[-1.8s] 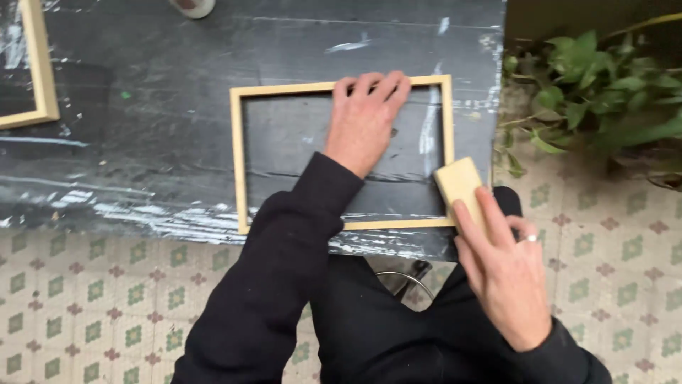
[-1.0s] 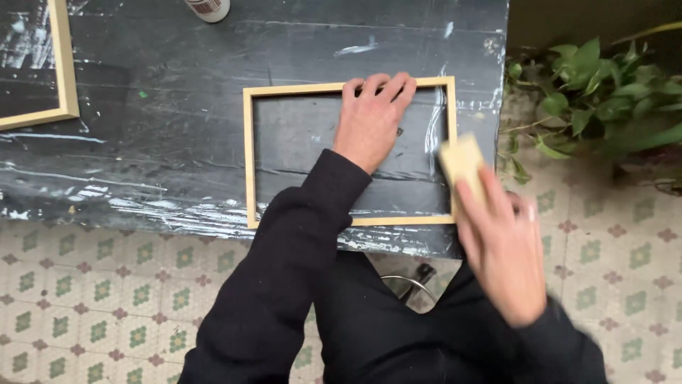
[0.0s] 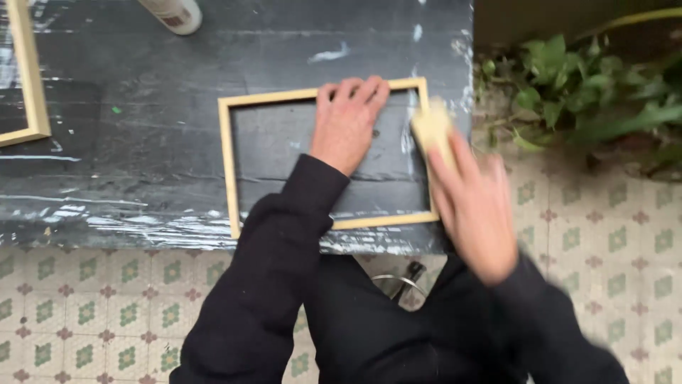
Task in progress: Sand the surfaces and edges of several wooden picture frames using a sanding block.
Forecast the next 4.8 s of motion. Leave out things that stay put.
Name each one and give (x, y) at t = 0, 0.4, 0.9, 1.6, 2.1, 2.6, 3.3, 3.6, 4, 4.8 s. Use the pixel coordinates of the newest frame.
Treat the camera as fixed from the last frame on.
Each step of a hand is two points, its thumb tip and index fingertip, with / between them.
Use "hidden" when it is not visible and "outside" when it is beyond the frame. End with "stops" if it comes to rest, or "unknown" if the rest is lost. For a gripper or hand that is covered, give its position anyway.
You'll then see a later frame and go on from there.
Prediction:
light wooden picture frame: (329, 158) (330, 158) (335, 155) (331, 157) (334, 156) (332, 160) (356, 188) (365, 175) (381, 158) (360, 152)
pale yellow sanding block: (441, 145) (444, 149) (452, 201) (447, 171) (452, 212) (449, 172) (567, 251) (548, 210) (469, 94) (437, 166)
left hand: (369, 115)/(385, 84) (370, 116)/(386, 86) (371, 115)/(388, 86) (373, 117)/(388, 81) (369, 115)/(386, 83) (368, 123)/(387, 89) (354, 135)/(363, 111) (328, 127)/(333, 108) (356, 140)/(348, 90) (379, 82)/(389, 49)
right hand: (438, 191)/(435, 153) (440, 193)/(439, 156) (444, 227)/(437, 190) (447, 211)/(444, 175) (449, 236)/(442, 201) (448, 209)/(443, 173) (557, 266)/(566, 246) (536, 230)/(554, 197) (462, 134)/(461, 92) (434, 202)/(430, 167)

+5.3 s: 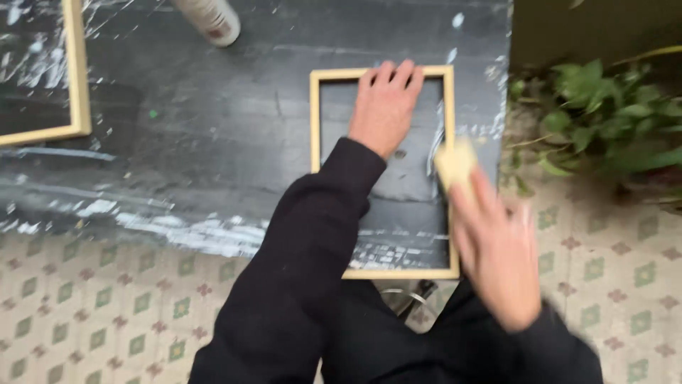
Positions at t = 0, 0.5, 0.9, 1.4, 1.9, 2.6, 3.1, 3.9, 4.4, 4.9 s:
light wooden picture frame: (385, 173) (376, 157) (374, 164) (374, 172) (376, 160) (379, 170) (379, 158) (378, 163) (381, 163) (388, 169)
pale yellow sanding block: (462, 186) (454, 93) (448, 108) (446, 137) (455, 201) (453, 118) (459, 183) (458, 192) (467, 259) (468, 210)
right hand: (458, 205)/(455, 167) (451, 151)/(452, 115) (444, 157)/(444, 124) (440, 181)/(439, 146) (449, 222)/(448, 187) (444, 160)/(444, 123) (450, 212)/(449, 173) (455, 238)/(453, 201) (458, 287)/(454, 251) (462, 241)/(458, 205)

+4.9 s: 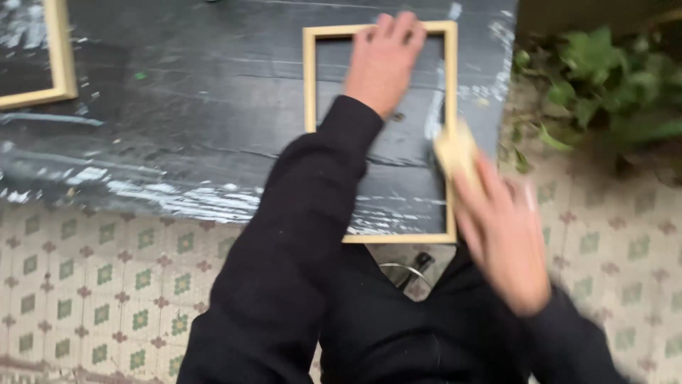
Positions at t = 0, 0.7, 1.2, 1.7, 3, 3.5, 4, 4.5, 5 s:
pale yellow sanding block: (462, 169) (457, 222) (463, 213) (453, 139) (461, 111) (465, 65) (459, 113) (460, 164) (464, 119)
right hand: (456, 202)/(452, 164) (451, 248)/(446, 210) (460, 236)/(455, 199) (456, 184)/(452, 145) (455, 165)/(455, 127) (451, 118)/(454, 77) (449, 156)/(452, 114) (451, 196)/(450, 152) (451, 157)/(452, 116)

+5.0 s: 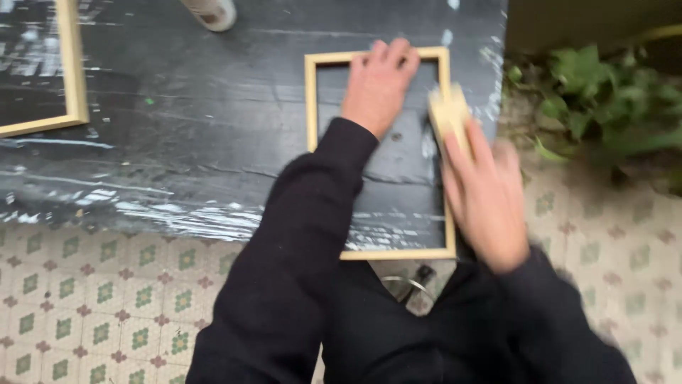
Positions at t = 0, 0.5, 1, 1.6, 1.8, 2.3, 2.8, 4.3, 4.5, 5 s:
light wooden picture frame: (380, 154) (375, 152) (383, 154) (381, 160) (378, 158) (381, 155) (386, 159) (393, 163) (389, 162) (388, 158)
pale yellow sanding block: (455, 132) (448, 88) (459, 106) (467, 244) (452, 127) (456, 125) (463, 150) (474, 179) (466, 102) (466, 161)
right hand: (445, 167)/(444, 130) (445, 148)/(441, 112) (455, 166)/(452, 126) (464, 266)/(457, 226) (459, 185)/(452, 147) (461, 181)/(453, 143) (469, 211)/(459, 171) (465, 204)/(464, 165) (458, 150)/(458, 113) (458, 189)/(458, 150)

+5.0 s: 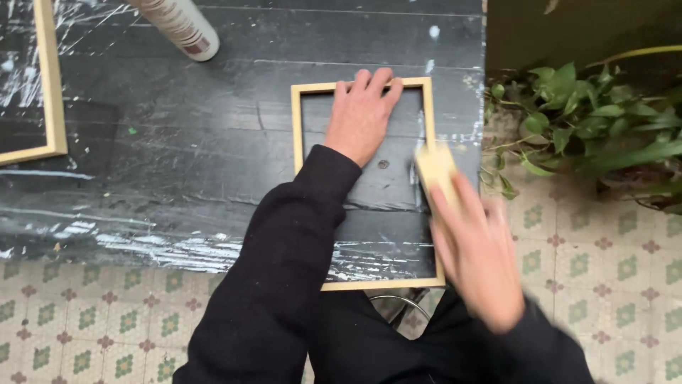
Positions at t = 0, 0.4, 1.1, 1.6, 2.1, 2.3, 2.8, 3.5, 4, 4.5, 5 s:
light wooden picture frame: (368, 183) (364, 183) (365, 186) (365, 188) (365, 186) (366, 182) (361, 189) (393, 197) (390, 167) (380, 159) (365, 174)
pale yellow sanding block: (442, 189) (441, 207) (429, 114) (432, 148) (446, 220) (437, 157) (430, 166) (574, 284) (565, 270) (567, 245) (490, 124)
left hand: (383, 109)/(397, 80) (380, 107)/(393, 82) (378, 111)/(391, 83) (379, 109)/(393, 83) (382, 111)/(396, 85) (379, 115)/(393, 89) (374, 113)/(390, 84) (407, 165)/(440, 133) (426, 277)/(478, 252) (404, 114)/(416, 107) (384, 134)/(406, 101)
right hand: (435, 216)/(434, 179) (437, 249)/(434, 210) (424, 155)/(423, 117) (430, 196)/(427, 159) (441, 262)/(438, 224) (438, 201)/(432, 163) (442, 202)/(431, 167) (569, 302)/(581, 274) (556, 282)/(568, 250) (558, 264)/(573, 226) (486, 172)/(487, 130)

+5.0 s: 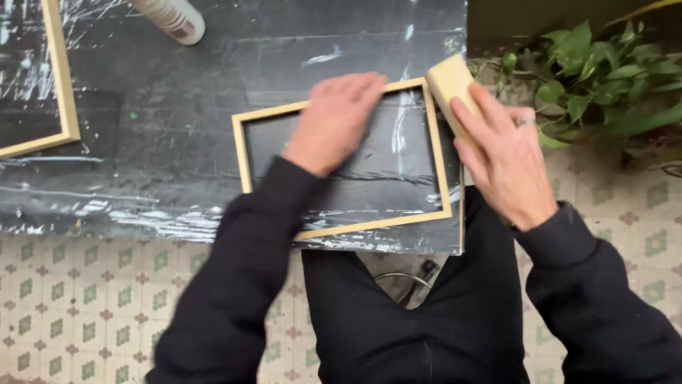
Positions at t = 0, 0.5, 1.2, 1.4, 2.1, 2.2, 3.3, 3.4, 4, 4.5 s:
light wooden picture frame: (341, 160) (333, 179) (336, 179) (331, 183) (327, 178) (328, 175) (328, 180) (326, 174) stops
pale yellow sanding block: (460, 105) (430, 135) (436, 158) (432, 201) (427, 188) (436, 224) (431, 200) (437, 225) (418, 140) (434, 216)
left hand: (360, 120)/(378, 85) (373, 137)/(389, 99) (375, 139)/(392, 106) (374, 138)/(392, 105) (368, 131)/(387, 96) (371, 132)/(389, 98) (368, 133)/(386, 97) stops
right hand: (459, 154)/(456, 111) (439, 193)/(429, 157) (440, 208)/(431, 173) (436, 234)/(429, 198) (431, 228)/(422, 192) (437, 245)/(427, 208) (437, 231)/(427, 196) (439, 251)/(429, 216) (425, 194)/(418, 159) (436, 243)/(424, 206)

